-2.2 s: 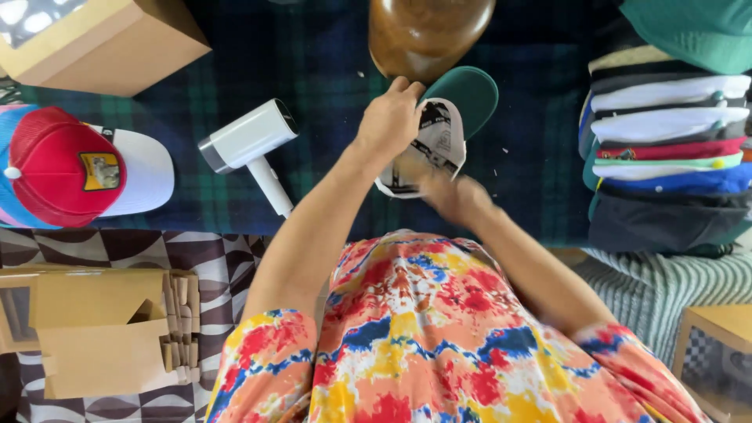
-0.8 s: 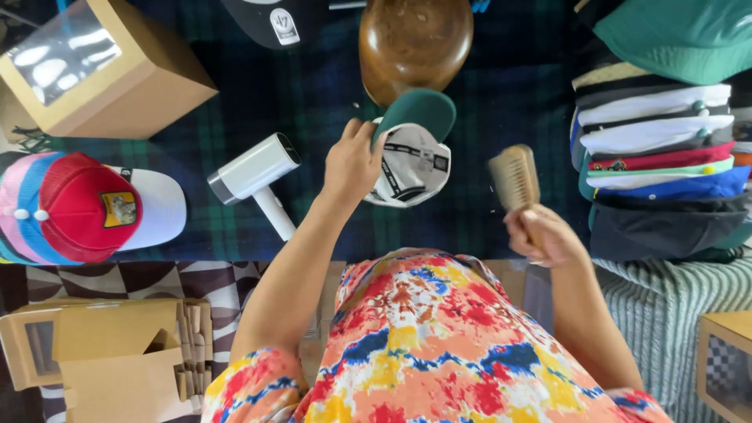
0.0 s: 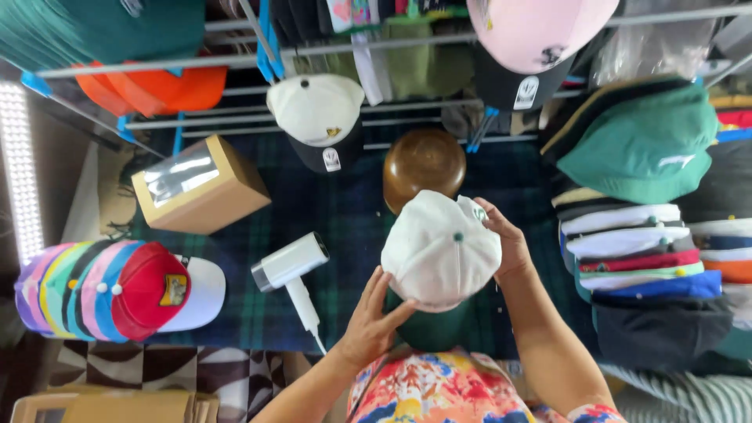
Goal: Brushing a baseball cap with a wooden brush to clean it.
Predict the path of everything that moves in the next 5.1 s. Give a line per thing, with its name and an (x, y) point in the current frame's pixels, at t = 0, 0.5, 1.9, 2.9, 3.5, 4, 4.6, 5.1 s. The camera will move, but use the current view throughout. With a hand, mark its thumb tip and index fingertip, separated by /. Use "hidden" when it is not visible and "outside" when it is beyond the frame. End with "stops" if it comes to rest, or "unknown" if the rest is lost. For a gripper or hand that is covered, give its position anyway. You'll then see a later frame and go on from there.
white baseball cap with green brim: (441, 261) (433, 194) (423, 249) (419, 253) (421, 252) (419, 251) (421, 244) (425, 257)
wooden brush: (509, 272) (491, 263) (491, 263) (491, 263) (491, 263) (491, 263) (491, 263) (501, 271)
left hand: (394, 308)/(412, 298) (402, 173)/(392, 153) (368, 227)/(381, 228) (398, 199)/(398, 195) (404, 202)/(407, 203) (393, 207)/(406, 210) (394, 232)/(385, 215) (395, 306)/(391, 300)
right hand: (487, 221)/(475, 206) (462, 159)/(465, 145) (462, 226)/(454, 232) (438, 201)/(439, 195) (424, 195)/(422, 199) (438, 202)/(424, 208) (458, 215)/(447, 214) (507, 298)/(514, 288)

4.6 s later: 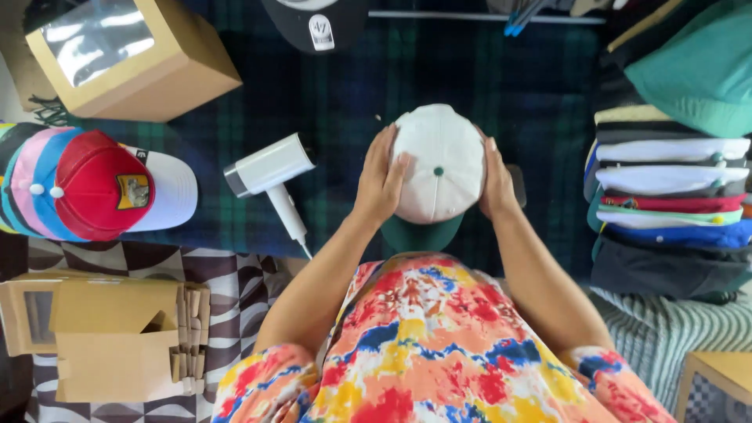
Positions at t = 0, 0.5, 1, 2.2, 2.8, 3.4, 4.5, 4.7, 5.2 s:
wooden brush: (517, 192) (515, 203) (511, 176) (424, 111) (400, 105) (433, 92) (480, 123) (471, 107) (467, 159)
left hand: (402, 159)/(391, 131) (390, 231)/(386, 222) (448, 235)/(452, 229) (467, 205)/(464, 202) (462, 205)/(462, 202) (461, 203)/(458, 202) (469, 207)/(465, 205) (468, 209)/(465, 207) (395, 202)/(384, 185)
right hand: (486, 142)/(469, 135) (511, 229)/(522, 219) (522, 211)/(527, 181) (463, 130)/(456, 123) (426, 116)/(424, 110) (464, 106)/(460, 98) (500, 160)/(491, 146) (488, 143)/(483, 134) (487, 197)/(482, 178)

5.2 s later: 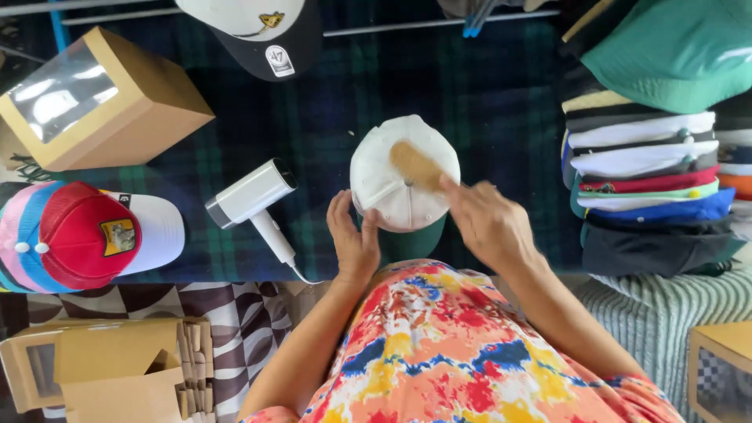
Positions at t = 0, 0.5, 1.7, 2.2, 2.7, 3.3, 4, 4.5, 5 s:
white baseball cap with green brim: (404, 186) (405, 188) (412, 189) (411, 187) (404, 167) (401, 190) (398, 189) (406, 187) (405, 187)
wooden brush: (423, 169) (480, 186) (474, 177) (456, 135) (376, 159) (410, 115) (327, 181) (346, 223) (342, 222)
left hand: (369, 214)/(355, 199) (366, 227)/(372, 237) (368, 228)/(373, 237) (370, 228)/(372, 237) (405, 190)/(402, 182) (396, 130)/(376, 139) (325, 192)/(317, 208) (343, 239)/(344, 250) (343, 246)/(346, 255)
right hand: (455, 201)/(448, 183) (486, 211)/(487, 195) (477, 197)/(476, 183) (477, 152)/(472, 139) (404, 217)/(406, 189) (420, 210)/(422, 205) (427, 139)/(423, 127) (415, 124)/(415, 120) (409, 114)/(413, 116)

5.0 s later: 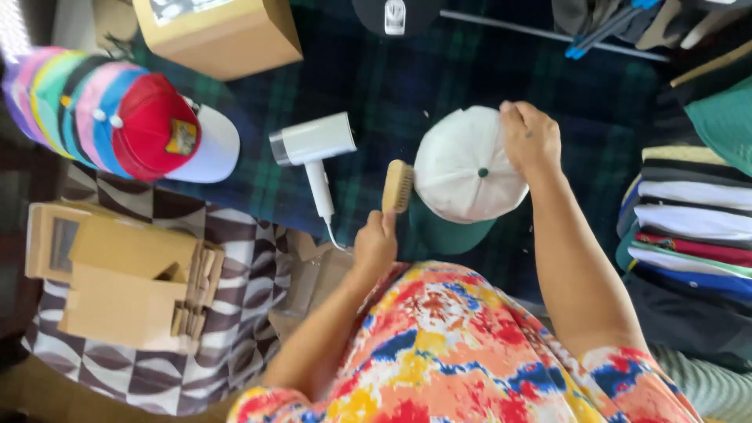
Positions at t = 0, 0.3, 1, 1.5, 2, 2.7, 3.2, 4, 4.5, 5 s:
wooden brush: (396, 193) (396, 176) (426, 119) (424, 136) (452, 89) (465, 164) (411, 194) (451, 207) (571, 199) (561, 177)
left hand: (391, 214)/(388, 226) (399, 198)/(393, 208) (410, 143)/(395, 152) (404, 153)/(397, 167) (436, 106)/(420, 114) (440, 203)/(436, 202) (407, 220)/(402, 227) (433, 234)/(436, 232) (420, 225)/(414, 217) (417, 222)/(414, 218)
right hand: (503, 105)/(502, 111) (522, 108)/(517, 109) (547, 141)/(540, 137) (533, 160)/(537, 150) (537, 162)/(540, 154) (554, 143)/(540, 138) (529, 148)/(529, 134) (437, 255)/(445, 228) (564, 226)/(568, 230) (560, 216)/(562, 219)

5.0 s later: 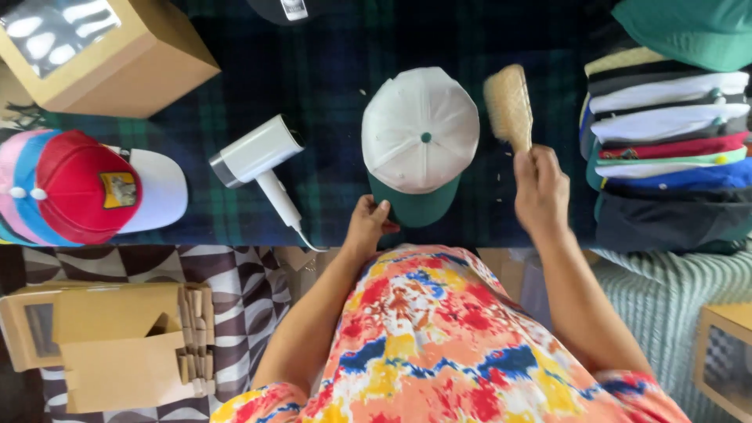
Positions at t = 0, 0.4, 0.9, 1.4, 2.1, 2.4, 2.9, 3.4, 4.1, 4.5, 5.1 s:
white baseball cap with green brim: (419, 145) (422, 147) (425, 138) (424, 142) (428, 141) (426, 143) (424, 145) (429, 145) (422, 146) (426, 142) (431, 134)
wooden brush: (512, 115) (502, 176) (396, 197) (506, 190) (402, 205) (508, 178) (531, 165) (475, 181) (508, 164) (489, 168) (488, 112)
left hand: (388, 200)/(385, 197) (386, 200)/(386, 199) (341, 191)/(381, 201) (384, 194)/(385, 201) (380, 195)/(383, 202) (381, 196)/(385, 203) (382, 195)/(384, 203) (382, 194)/(389, 200) (377, 196)/(383, 201) (383, 181)/(368, 173) (438, 179)/(417, 147)
right hand: (521, 155)/(525, 158) (504, 213)/(501, 217) (413, 237)/(419, 225) (514, 219)/(522, 215) (437, 221)/(441, 217) (518, 208)/(530, 208) (539, 199)/(556, 201) (502, 187)/(516, 191) (532, 172)/(539, 169) (491, 199)/(476, 212) (496, 164)/(506, 130)

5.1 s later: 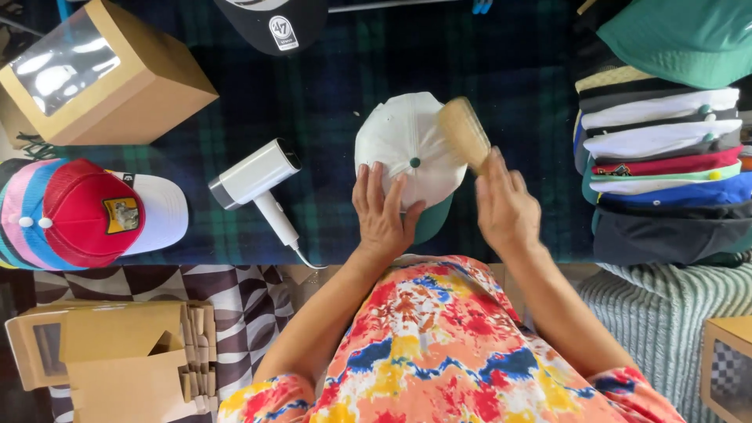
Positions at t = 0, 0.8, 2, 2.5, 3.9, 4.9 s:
wooden brush: (468, 137) (480, 169) (459, 107) (475, 181) (448, 114) (412, 121)
left hand: (424, 203)/(401, 173) (423, 207)/(405, 174) (420, 214)/(405, 180) (421, 211)/(405, 176) (429, 107)/(406, 122) (385, 144)/(368, 153)
right hand: (478, 187)/(486, 155) (490, 198)/(488, 189) (485, 137)/(483, 134) (480, 204)/(467, 205) (442, 182)/(445, 173) (463, 148)/(463, 149)

